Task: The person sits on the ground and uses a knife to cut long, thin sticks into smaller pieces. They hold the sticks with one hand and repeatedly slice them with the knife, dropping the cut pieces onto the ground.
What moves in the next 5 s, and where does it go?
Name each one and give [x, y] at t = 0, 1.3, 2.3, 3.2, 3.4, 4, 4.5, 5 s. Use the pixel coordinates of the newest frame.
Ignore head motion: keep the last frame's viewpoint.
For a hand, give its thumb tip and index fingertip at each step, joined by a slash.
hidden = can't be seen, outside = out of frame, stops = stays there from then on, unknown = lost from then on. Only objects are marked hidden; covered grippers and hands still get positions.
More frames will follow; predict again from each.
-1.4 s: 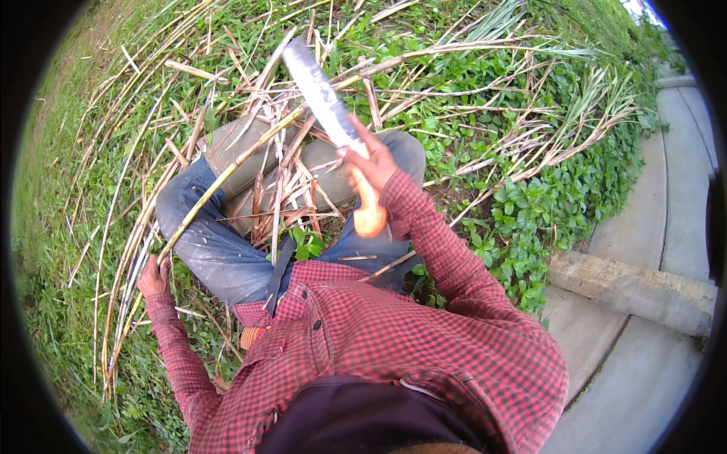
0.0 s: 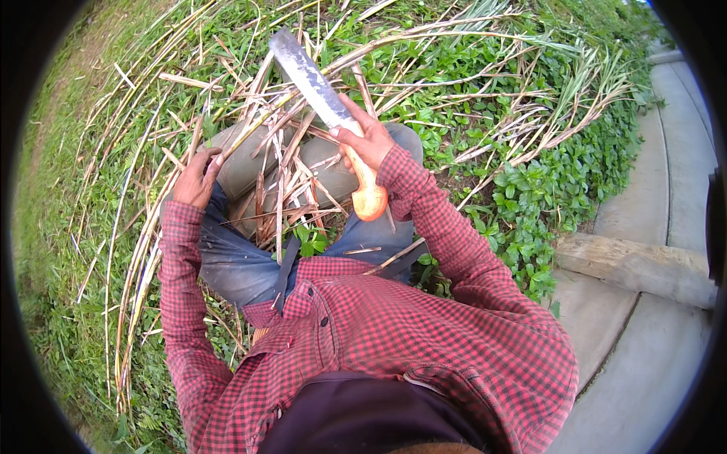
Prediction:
machete with orange handle: [332, 113] [478, 45] [314, 59] [347, 103] [383, 72] [351, 101] [405, 78] [432, 64]
long yellow-green cane stalk: [278, 104] hidden [244, 55] [263, 123] [268, 120] [269, 129] [284, 138] [286, 136]
right hand: [335, 136]/[344, 99] [468, 50]/[495, 39] [329, 84]/[339, 44] [353, 120]/[356, 83] [375, 91]/[386, 64] [350, 113]/[358, 85] [398, 84]/[407, 62] [425, 73]/[437, 55]

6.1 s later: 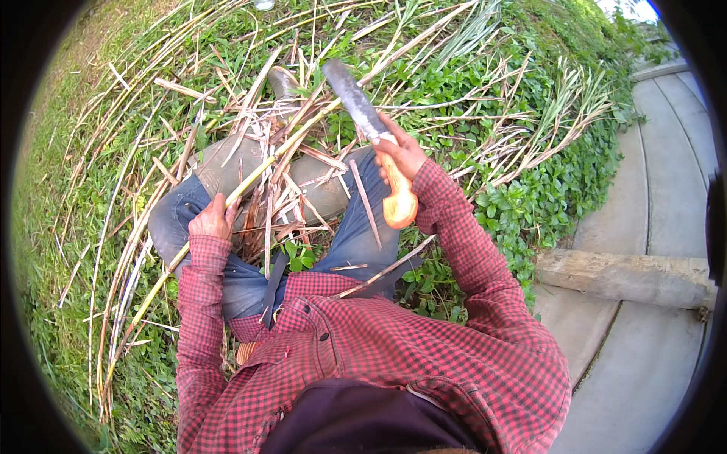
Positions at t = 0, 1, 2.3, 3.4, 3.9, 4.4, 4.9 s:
machete with orange handle: [371, 131] [416, 105] [348, 114] [394, 67] [364, 92] [394, 85] [350, 129]
long yellow-green cane stalk: [278, 152] [255, 93] [252, 133] [258, 124] [253, 129] [267, 146] [266, 155]
left hand: [236, 201]/[221, 207] [170, 190]/[166, 203] [195, 205]/[182, 212] [191, 199]/[180, 218] [189, 197]/[179, 218] [210, 211]/[195, 219] [211, 216]/[196, 224]
right hand: [377, 143]/[382, 117] [413, 120]/[428, 94] [351, 118]/[357, 99] [382, 81]/[383, 85] [356, 108]/[356, 110] [384, 94]/[387, 99] [363, 137]/[370, 143]

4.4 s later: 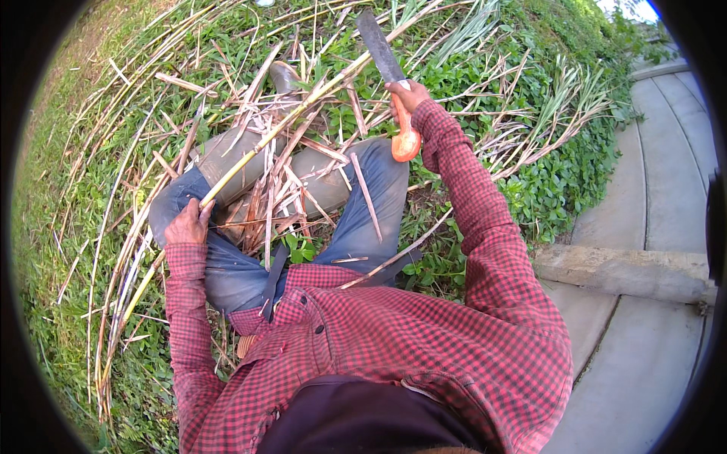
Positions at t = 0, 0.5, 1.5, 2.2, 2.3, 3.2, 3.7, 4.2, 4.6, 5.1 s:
machete with orange handle: [394, 79] [350, 122] [384, 93] [425, 154] [424, 154] [422, 153] [425, 155] [422, 154] [424, 155] [433, 141]
long yellow-green cane stalk: [267, 140] [266, 148] [271, 149] [319, 91] [324, 93] [319, 93] [333, 93] [359, 63] [304, 90] [257, 132]
left hand: [210, 203]/[195, 211] [211, 209]/[196, 216] [217, 211]/[202, 218] [361, 48]/[354, 55] [364, 52]/[357, 61] [349, 53]/[352, 57] [367, 59]/[372, 70] [362, 67]/[354, 59] [309, 96]/[299, 68] [195, 211]/[178, 197]
right hand: [383, 89]/[386, 94] [364, 131]/[370, 136] [419, 97]/[416, 91] [417, 180]/[428, 180] [416, 181]/[427, 182] [414, 179]/[425, 177] [416, 183]/[427, 181] [415, 180]/[426, 179] [416, 180]/[427, 177] [432, 151]/[429, 149]

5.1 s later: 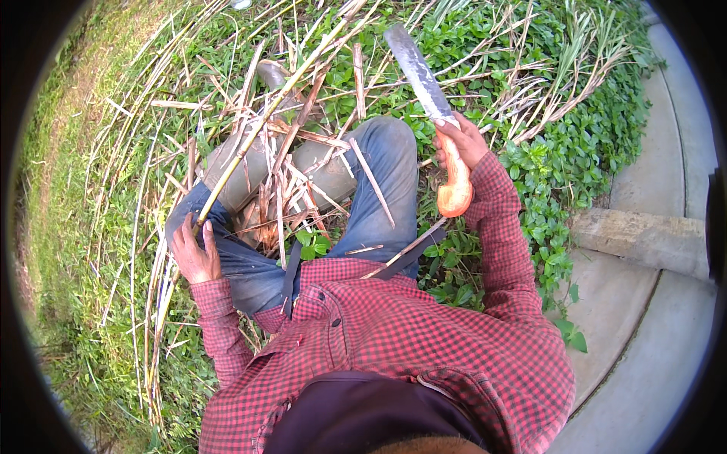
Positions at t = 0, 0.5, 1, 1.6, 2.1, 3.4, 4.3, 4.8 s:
machete with orange handle: [437, 111] [327, 170] [437, 69] [425, 9] [418, 25] [293, 174] [398, 59] [357, 119]
long yellow-green cane stalk: [252, 136] [259, 128] [274, 127] [277, 159] [274, 160] [256, 189] [281, 179] [276, 180]
left hand: [206, 223]/[189, 214] [200, 230]/[191, 225] [219, 212]/[212, 219] [200, 288]/[194, 294] [202, 282]/[195, 290] [206, 284]/[197, 293] [213, 291]/[208, 297] [198, 280]/[198, 288]
right hand: [438, 122]/[436, 120] [337, 182]/[332, 176] [436, 82]/[434, 84] [421, 13]/[427, 17] [412, 32]/[418, 36] [310, 187]/[313, 174] [391, 67]/[399, 69] [352, 129]/[362, 127]

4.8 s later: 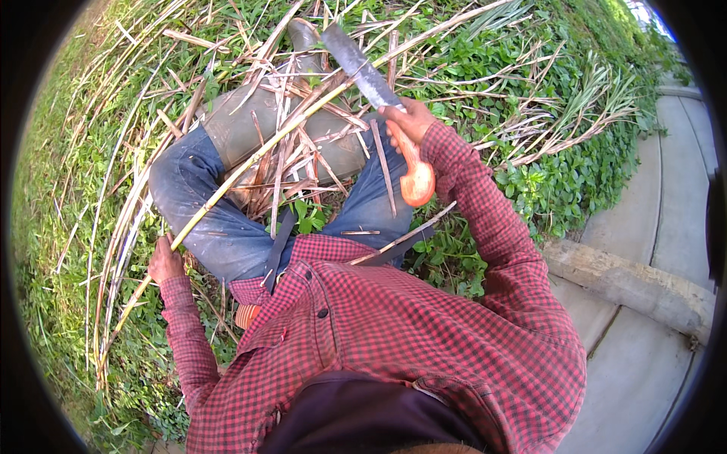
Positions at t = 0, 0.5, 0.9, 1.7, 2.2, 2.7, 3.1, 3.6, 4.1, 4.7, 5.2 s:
machete with orange handle: [384, 102] [383, 108] [447, 62] [410, 73] [365, 118] [427, 65] [407, 45] [401, 37] [402, 40] [403, 54] [398, 82]
long yellow-green cane stalk: [273, 143] [279, 136] [288, 119] [289, 119] [281, 126] [294, 114] [294, 118] [288, 111] [301, 109] [317, 113] [299, 97]
left hand: [169, 237]/[166, 246] [172, 236]/[169, 247] [172, 236]/[170, 244] [170, 236]/[168, 248] [169, 238]/[165, 246] [248, 165]/[237, 162] [244, 176]/[231, 182] [237, 177]/[225, 185] [238, 185]/[227, 208] [248, 192]/[232, 209] [231, 177]/[222, 184]
right hand: [380, 110]/[384, 111] [384, 120]/[387, 118] [442, 67]/[443, 70] [416, 70]/[415, 57] [368, 129]/[374, 108] [410, 64]/[409, 66] [384, 45]/[386, 43] [379, 40]/[376, 35] [402, 55]/[380, 36] [388, 59]/[370, 60] [388, 88]/[384, 92]

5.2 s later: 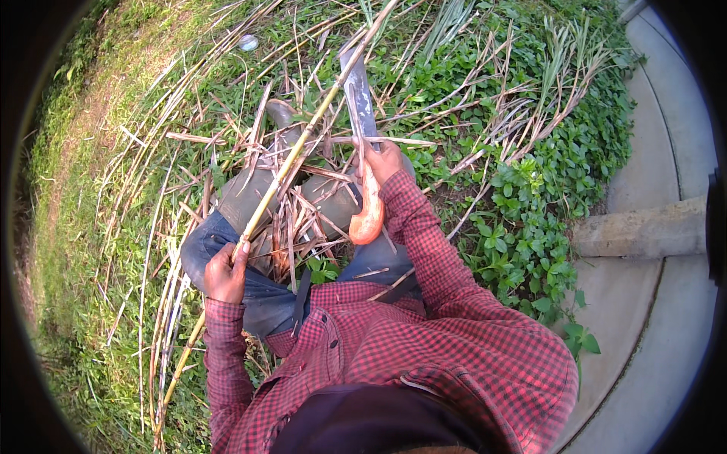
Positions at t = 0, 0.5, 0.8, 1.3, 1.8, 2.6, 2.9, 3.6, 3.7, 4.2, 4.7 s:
machete with orange handle: [365, 131] [406, 68] [390, 42] [343, 94] [351, 96] [451, 141] [435, 99] [398, 103] [390, 113] [379, 138] [438, 113]
long yellow-green cane stalk: [284, 170] [288, 164] [267, 174] [242, 169] [248, 179] [302, 189] [322, 192] [304, 168] [295, 174] [295, 188] [309, 183]
left hand: [245, 246]/[241, 253] [242, 249]/[232, 260] [222, 268]/[212, 276] [200, 261]/[193, 276] [210, 259]/[202, 273] [257, 275]/[249, 286] [272, 279]/[264, 288] [255, 258]/[246, 266] [253, 255]/[246, 263] [260, 251]/[251, 257] [311, 192]/[295, 174]
right hand: [357, 139]/[357, 143] [406, 69]/[409, 84] [386, 50]/[386, 61] [352, 111]/[355, 119] [349, 106]/[351, 116] [448, 143]/[448, 136] [434, 97]/[430, 83] [396, 104]/[392, 86] [390, 118]/[381, 97] [378, 144]/[373, 120] [436, 115]/[440, 87]

